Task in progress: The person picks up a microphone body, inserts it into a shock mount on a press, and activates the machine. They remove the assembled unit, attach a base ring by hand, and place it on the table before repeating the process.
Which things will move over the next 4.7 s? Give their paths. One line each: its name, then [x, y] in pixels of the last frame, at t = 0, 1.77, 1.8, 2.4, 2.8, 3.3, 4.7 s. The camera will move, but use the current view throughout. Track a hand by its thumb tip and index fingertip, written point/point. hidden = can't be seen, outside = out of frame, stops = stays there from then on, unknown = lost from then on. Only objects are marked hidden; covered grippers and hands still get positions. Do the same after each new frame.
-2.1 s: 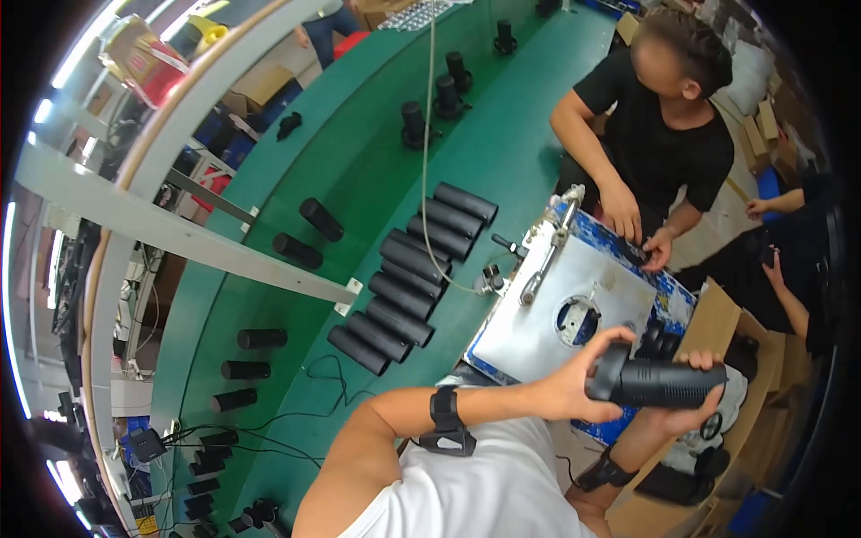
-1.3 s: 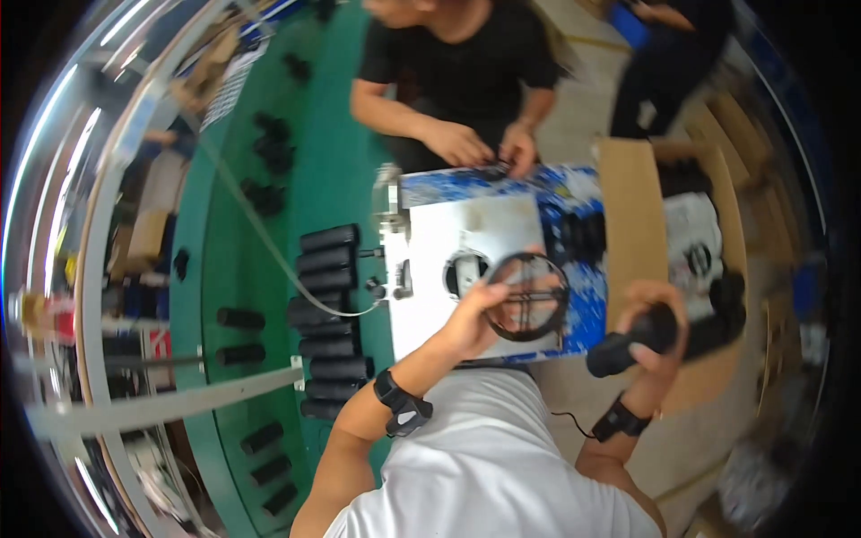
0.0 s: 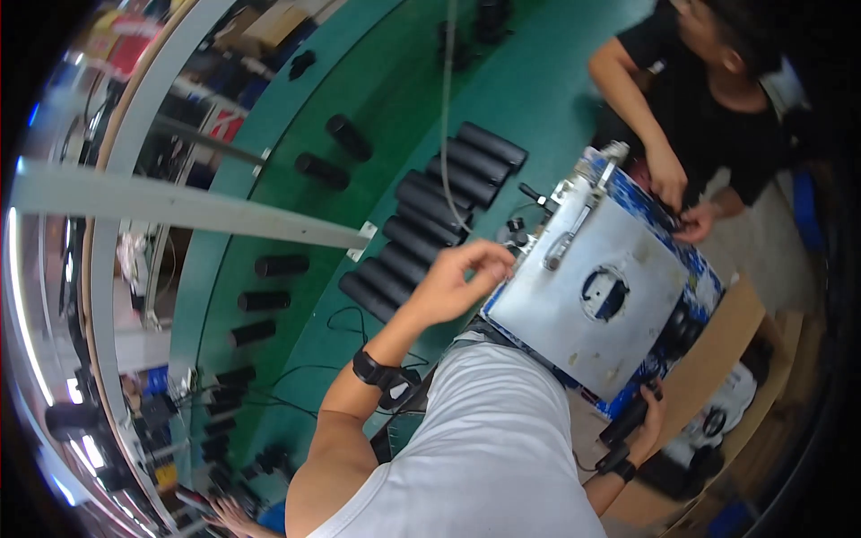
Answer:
black microphone body: [630, 416] [688, 388] [683, 385] [418, 303] [406, 254] [391, 267] [391, 276]
pair of black microphone bodies: [336, 153] [383, 181] [385, 206] [389, 310] [387, 292] [378, 305] [368, 297]
left hand: [497, 268]/[507, 261] [382, 180]/[343, 167] [392, 205]/[353, 191] [367, 289]/[362, 292] [370, 285]/[353, 290] [367, 293]/[333, 303] [327, 205]/[306, 186]
right hand: [642, 389]/[654, 376] [694, 358]/[713, 317] [687, 357]/[706, 310] [377, 291]/[370, 252] [370, 253]/[369, 218] [383, 273]/[354, 241] [411, 302]/[408, 256]

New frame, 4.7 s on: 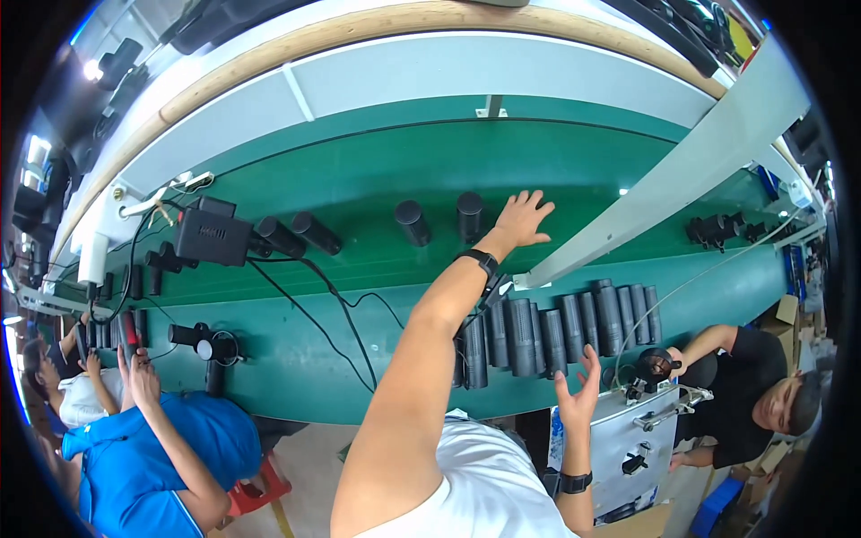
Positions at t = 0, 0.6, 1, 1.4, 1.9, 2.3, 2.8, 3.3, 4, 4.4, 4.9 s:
black microphone body: hidden [480, 259] [447, 286] [500, 356] [490, 344] [488, 337] stops
black microphone body: [470, 215] [486, 200] [466, 243] [542, 348] [546, 327] stops
black microphone body: [413, 222] [413, 222] [413, 222] [413, 222] [413, 222] [451, 218] [480, 266] [501, 327] stops
black microphone body: [316, 233] [316, 233] [316, 233] [316, 233] [316, 233] [316, 233] [316, 233] [316, 233] [369, 222] [552, 406] [653, 447]
left hand: [544, 232]/[549, 202] [502, 232]/[493, 219] [465, 236]/[456, 231] [503, 316]/[503, 319] [500, 305]/[496, 300] [467, 223]/[448, 200] [488, 236]/[482, 214] [513, 296]/[504, 284] [391, 215]/[381, 198] [590, 370]/[617, 346] [613, 457]/[622, 435]
right hand: [561, 377]/[590, 348] [553, 378]/[577, 350] [564, 377]/[580, 352] [534, 345]/[547, 323] [538, 338]/[565, 309] [555, 357]/[579, 334] [553, 364]/[572, 341] [546, 366]/[562, 345] [552, 371]/[560, 352] [604, 371]/[590, 343] [671, 469]/[676, 433]

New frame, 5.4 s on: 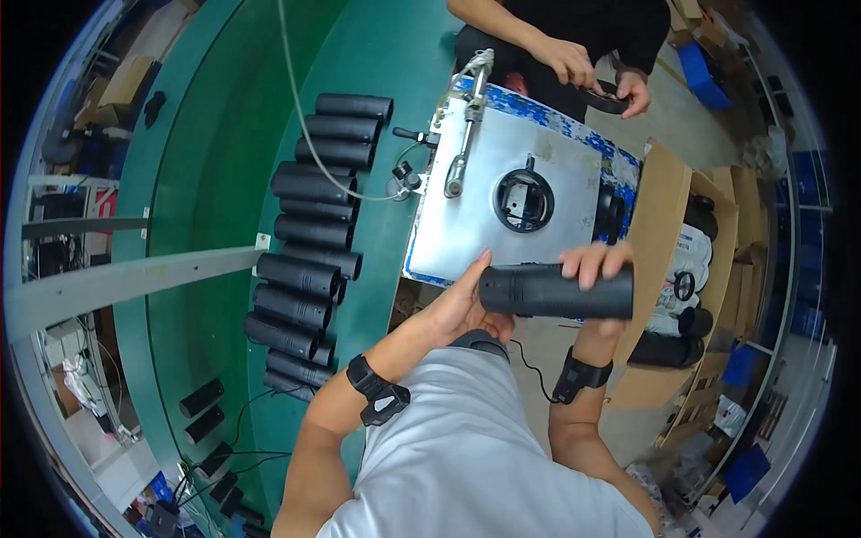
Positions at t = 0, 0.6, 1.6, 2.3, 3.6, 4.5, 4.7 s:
black microphone body: [556, 291] [547, 195] [551, 204] [567, 200] [229, 150] stops
black microphone body: [202, 397] [202, 397] [202, 397] [202, 397] [202, 397] [424, 226] [495, 203]
left hand: [485, 250]/[522, 306] [478, 271]/[490, 280] [405, 159]/[415, 158] [389, 133]/[380, 119] [194, 337]/[203, 335] [291, 256]/[303, 204] [417, 260]/[434, 247]
right hand: [604, 331]/[613, 261] [520, 197]/[549, 174] [532, 196]/[553, 176] [597, 195]/[606, 165] [469, 275]/[460, 236] [382, 267]/[329, 258] [502, 215]/[472, 175]

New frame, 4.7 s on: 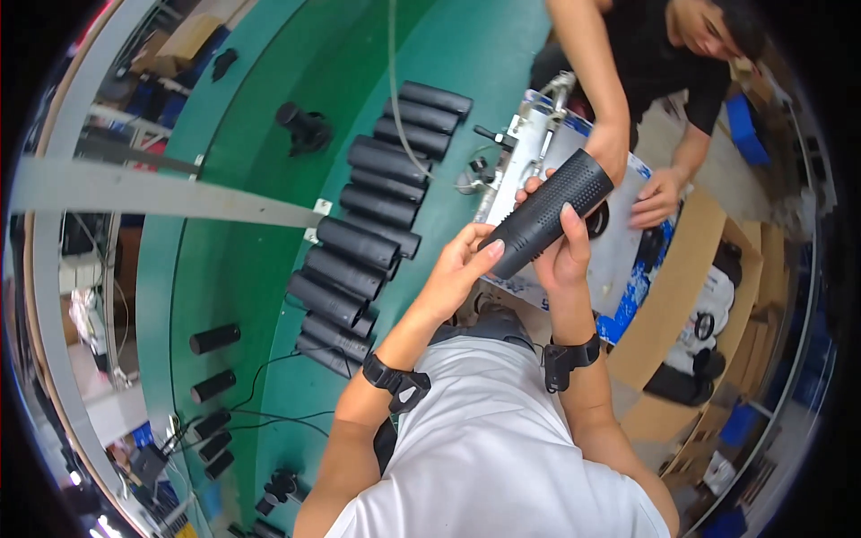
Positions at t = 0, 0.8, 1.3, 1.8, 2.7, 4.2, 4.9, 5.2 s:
black microphone body: [545, 215] [595, 210] [605, 216] [603, 213] [257, 288] [255, 214] stops
black microphone body: [215, 338] [215, 338] [215, 338] [215, 338] [215, 338] [421, 286] [607, 249] [646, 217]
left hand: [491, 239]/[503, 233] [514, 265]/[522, 268] [498, 158]/[497, 151] [478, 137]/[472, 138] [254, 273]/[233, 279] [390, 248]/[378, 209] [545, 248]/[555, 247] [540, 252]/[544, 254]
right hand: [574, 209]/[549, 174] [582, 204]/[604, 182] [585, 209]/[609, 189] [585, 204]/[612, 188] [446, 274]/[432, 225] [425, 265]/[388, 268] [656, 274]/[641, 221] [645, 225]/[660, 204]

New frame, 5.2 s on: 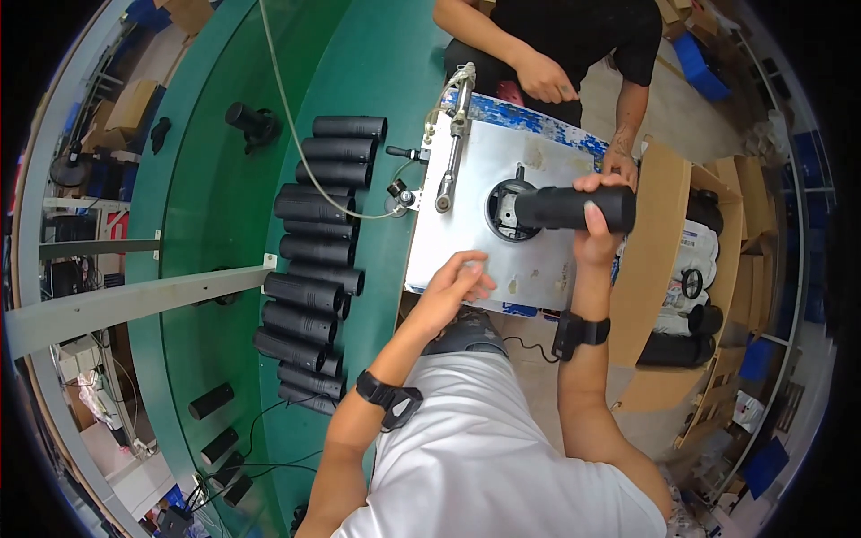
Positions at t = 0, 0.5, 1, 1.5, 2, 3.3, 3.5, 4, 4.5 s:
black microphone body: [574, 208] [533, 202] [534, 203] [563, 218] [214, 358] [204, 307] stops
black microphone body: [210, 401] [210, 401] [210, 401] [210, 401] [210, 401] [333, 359] [402, 266] [522, 288] [551, 211]
left hand: [475, 265]/[485, 262] [450, 269]/[461, 266] [409, 154]/[399, 156] [403, 220]/[372, 180] [216, 346]/[207, 361] [281, 374]/[282, 313] [356, 296]/[346, 251] [456, 274]/[492, 297] [467, 301]/[482, 300]
right hand: [583, 212]/[598, 182] [509, 196]/[536, 182] [518, 189]/[543, 186] [614, 223]/[633, 149] [369, 361]/[338, 309] [339, 351]/[326, 334] [401, 263]/[385, 232] [597, 302]/[566, 241] [552, 221]/[571, 188]

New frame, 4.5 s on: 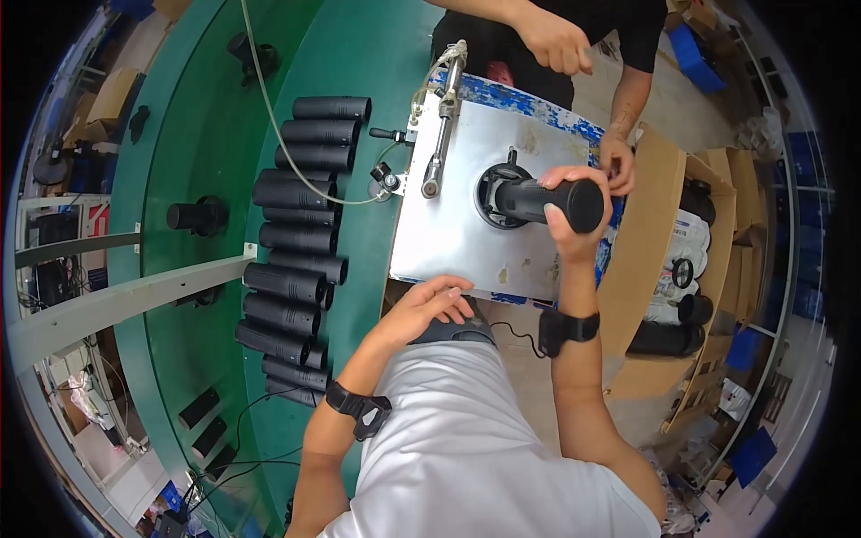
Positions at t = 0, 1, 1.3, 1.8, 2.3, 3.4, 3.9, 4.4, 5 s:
black microphone body: [549, 202] [529, 190] [547, 190] [307, 241] [280, 285] [195, 320] stops
black microphone body: [199, 408] [199, 408] [199, 408] [199, 408] [199, 408] [199, 408] [196, 396] [414, 245] [525, 253]
left hand: [456, 292]/[471, 290] [388, 131]/[380, 140] [348, 147]/[337, 125] [344, 350]/[234, 286] [297, 418]/[231, 335] [167, 363]/[159, 373] [177, 399]/[177, 397] [405, 291]/[375, 237] [477, 299]/[469, 250]
right hand: [549, 212]/[569, 178] [512, 174]/[541, 164] [584, 160]/[609, 141] [190, 374]/[170, 247] [203, 412]/[150, 320] [378, 283]/[370, 247] [358, 307]/[345, 279] [431, 256]/[400, 209] [600, 263]/[576, 199]

